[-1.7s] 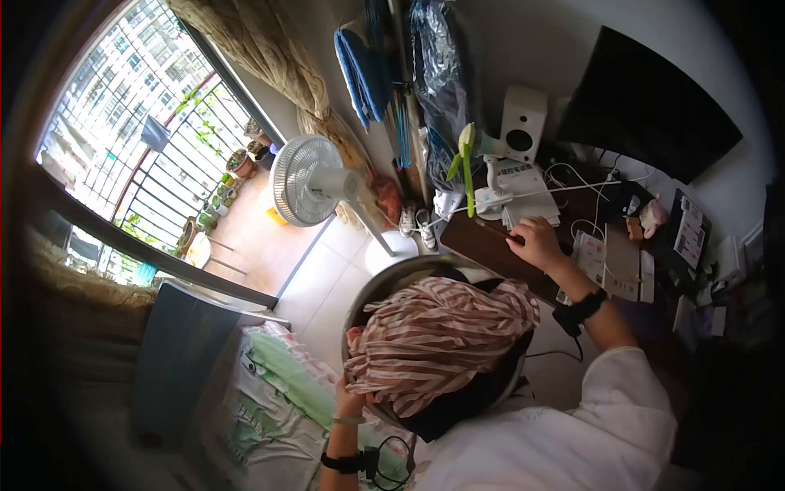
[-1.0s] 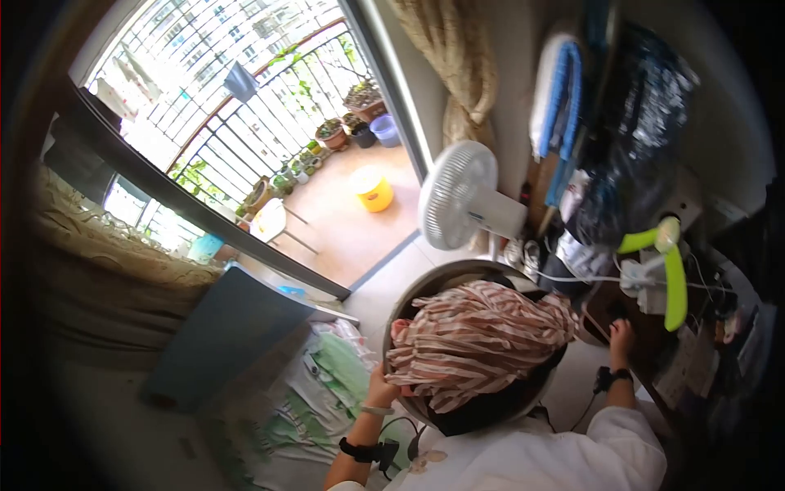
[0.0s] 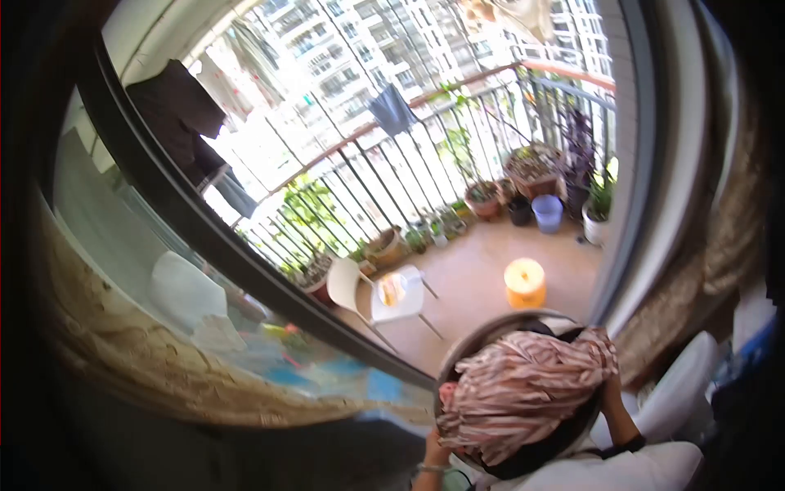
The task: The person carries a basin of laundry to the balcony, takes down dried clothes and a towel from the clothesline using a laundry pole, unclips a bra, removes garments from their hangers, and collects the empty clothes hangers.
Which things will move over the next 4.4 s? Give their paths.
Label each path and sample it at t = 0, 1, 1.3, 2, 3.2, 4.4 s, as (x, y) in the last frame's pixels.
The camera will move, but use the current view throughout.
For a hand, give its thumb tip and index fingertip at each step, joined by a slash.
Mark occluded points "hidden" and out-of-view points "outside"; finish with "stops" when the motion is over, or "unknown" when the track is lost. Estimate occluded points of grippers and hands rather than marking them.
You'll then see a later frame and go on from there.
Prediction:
metal basin of laundry: (521, 395) (444, 246) (421, 256) (393, 291) stops
metal laundry pole with red handle: hidden (229, 378) (229, 378) (229, 378) (229, 378) (212, 406)
left hand: (460, 433)/(456, 419) (420, 282)/(417, 280) (402, 292)/(402, 291) (391, 321)/(391, 321) (448, 352)/(446, 357) (286, 382)/(286, 397)
right hand: (604, 367)/(594, 362) (486, 212)/(485, 219) (449, 224)/(448, 229) (407, 263)/(410, 266) (432, 237)/(435, 240) (426, 237)/(429, 237)

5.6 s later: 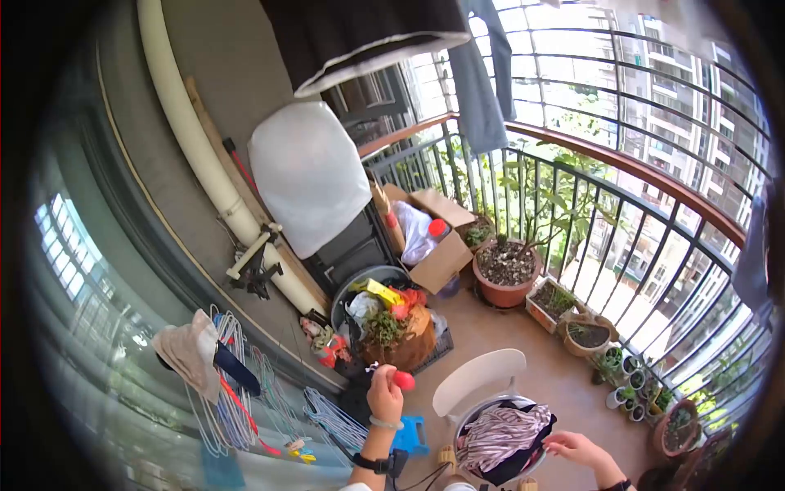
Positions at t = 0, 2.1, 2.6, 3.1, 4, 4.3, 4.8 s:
metal laundry pole with red handle: (400, 379) hidden hidden hidden outside outside (541, 487)

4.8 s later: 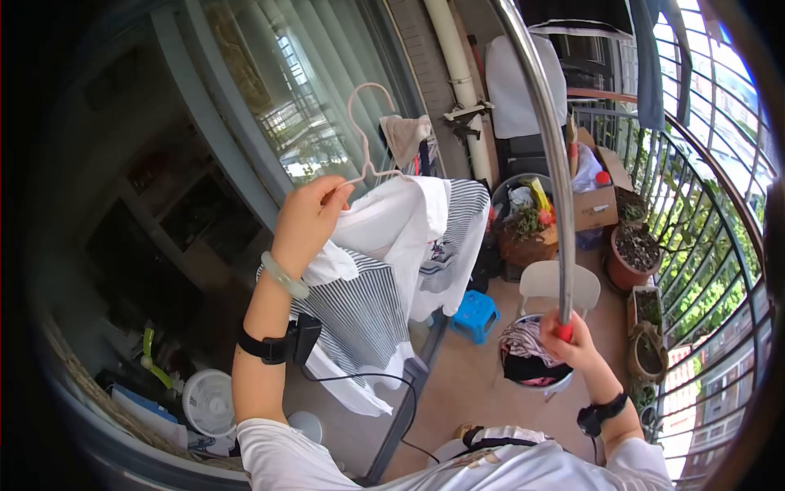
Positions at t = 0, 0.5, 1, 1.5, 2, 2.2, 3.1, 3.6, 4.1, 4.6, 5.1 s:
metal laundry pole with red handle: (549, 123) (457, 145) (519, 137) (615, 158) (579, 191) (583, 194) (582, 197) (549, 202) (540, 179) (549, 162) (602, 249)
white shirt with striped panels: (386, 270) (471, 325) (461, 308) (459, 299) (464, 312) (472, 312) (487, 314) (443, 345) (403, 350) (458, 400) (457, 392)
pale pink wire hanger: (369, 168) (492, 258) (511, 244) (540, 250) (525, 267) (532, 268) (536, 279) (524, 315) (500, 340) (505, 348) (546, 387)
left hand: (348, 191)/(346, 192) (467, 273)/(466, 268) (485, 330)/(472, 319) (461, 333)/(457, 326) (458, 335)/(462, 327) (467, 339)/(471, 330) (443, 336)/(442, 331) (359, 314)/(358, 307) (341, 313)/(343, 305) (488, 409)/(498, 366) (423, 387)/(422, 380)
right hand: (548, 341)/(552, 325) (488, 270)/(499, 258) (507, 250)/(517, 239) (544, 254)/(561, 257) (531, 269)/(545, 268) (535, 269)/(549, 270) (542, 280)/(554, 277) (530, 305)/(543, 305) (516, 325)/(528, 322) (523, 319)/(522, 306) (579, 322)/(575, 307)

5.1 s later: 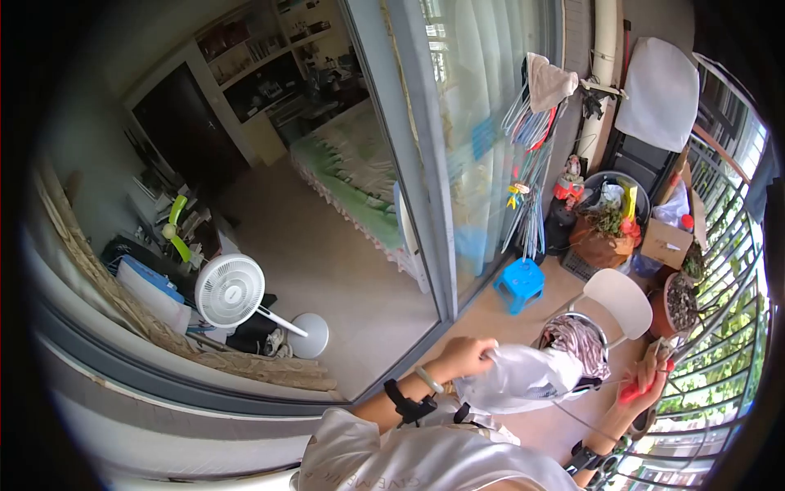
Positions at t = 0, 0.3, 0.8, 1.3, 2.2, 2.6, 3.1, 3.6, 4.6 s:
metal laundry pole with red handle: (709, 313) (717, 372) (690, 385) (634, 459) (691, 430) (692, 407) (703, 434) hidden (739, 386)
white shirt with striped panels: (521, 378) (427, 333) (348, 224) (382, 157) hidden hidden hidden hidden hidden
pale pink wire hanger: (607, 411) (625, 408) (619, 411) (570, 451) (552, 383) (551, 409) (595, 310) (587, 336) (569, 332)
left hand: (490, 360)/(490, 351) (382, 306)/(377, 300) (338, 180)/(334, 177) (371, 123)/(364, 111) (474, 285)/(490, 273) (576, 375)/(579, 371) (587, 295)/(585, 293) (583, 312)/(581, 311) (570, 319)/(568, 320)
right hand: (662, 365)/(665, 350) (667, 387)/(667, 382) (652, 398)/(643, 403) (597, 438)/(597, 437) (597, 398)/(599, 405) (596, 413)/(599, 418) (613, 438)/(618, 440) (606, 464)/(612, 470) (633, 422)/(639, 424)

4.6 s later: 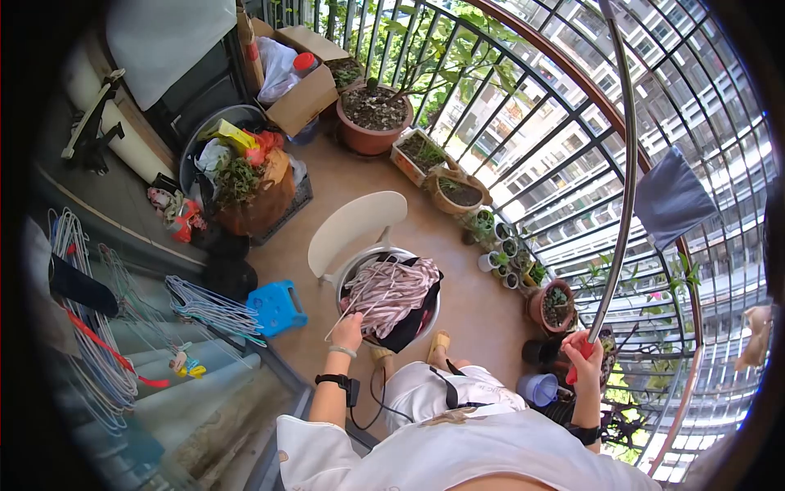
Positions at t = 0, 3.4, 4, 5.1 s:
metal laundry pole with red handle: (629, 184) hidden outside hidden
pale pink wire hanger: (362, 297) hidden (363, 320) (363, 320)

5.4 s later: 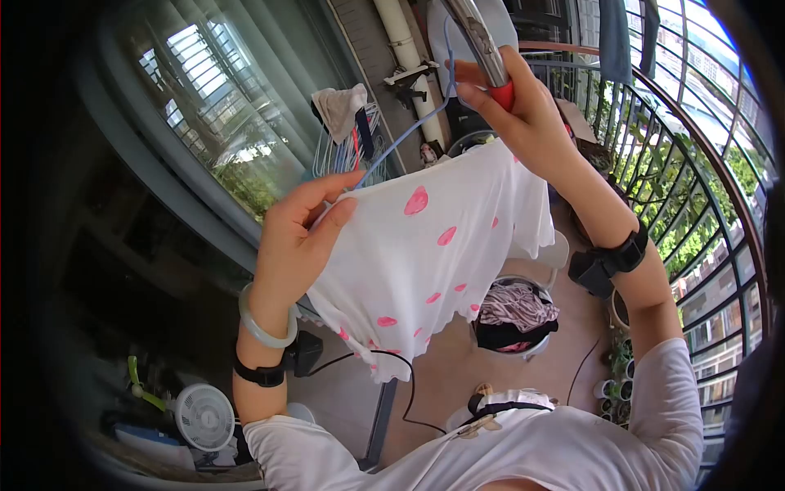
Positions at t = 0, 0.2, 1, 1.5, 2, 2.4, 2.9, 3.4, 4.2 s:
metal laundry pole with red handle: (476, 34) (443, 48) (671, 94) (690, 181) (688, 224) (662, 264) (609, 267) (590, 304) (649, 245)
white top with pink spots: (423, 252) (451, 263) (558, 293) (498, 343) (326, 428) (288, 407) (264, 346) hidden hidden
blue wire hanger: (444, 104) (459, 144) (504, 164) (602, 159) (558, 259) (542, 285) (510, 298) (473, 310) (456, 311)
left hand: (350, 205)/(354, 180) (363, 237)/(369, 214) (434, 307)/(447, 294) (378, 359)/(388, 355) (205, 426)/(202, 414) (185, 383)/(185, 379) (207, 304)/(208, 302) (217, 235)/(218, 235) (373, 305)/(377, 287)
right hand: (469, 94)/(484, 78) (469, 130)/(482, 117) (599, 138)/(614, 137) (649, 172)/(651, 177) (622, 250)/(631, 251) (596, 275)/(609, 279) (555, 292)/(561, 294) (523, 310)/(530, 316) (504, 310)/(515, 314)

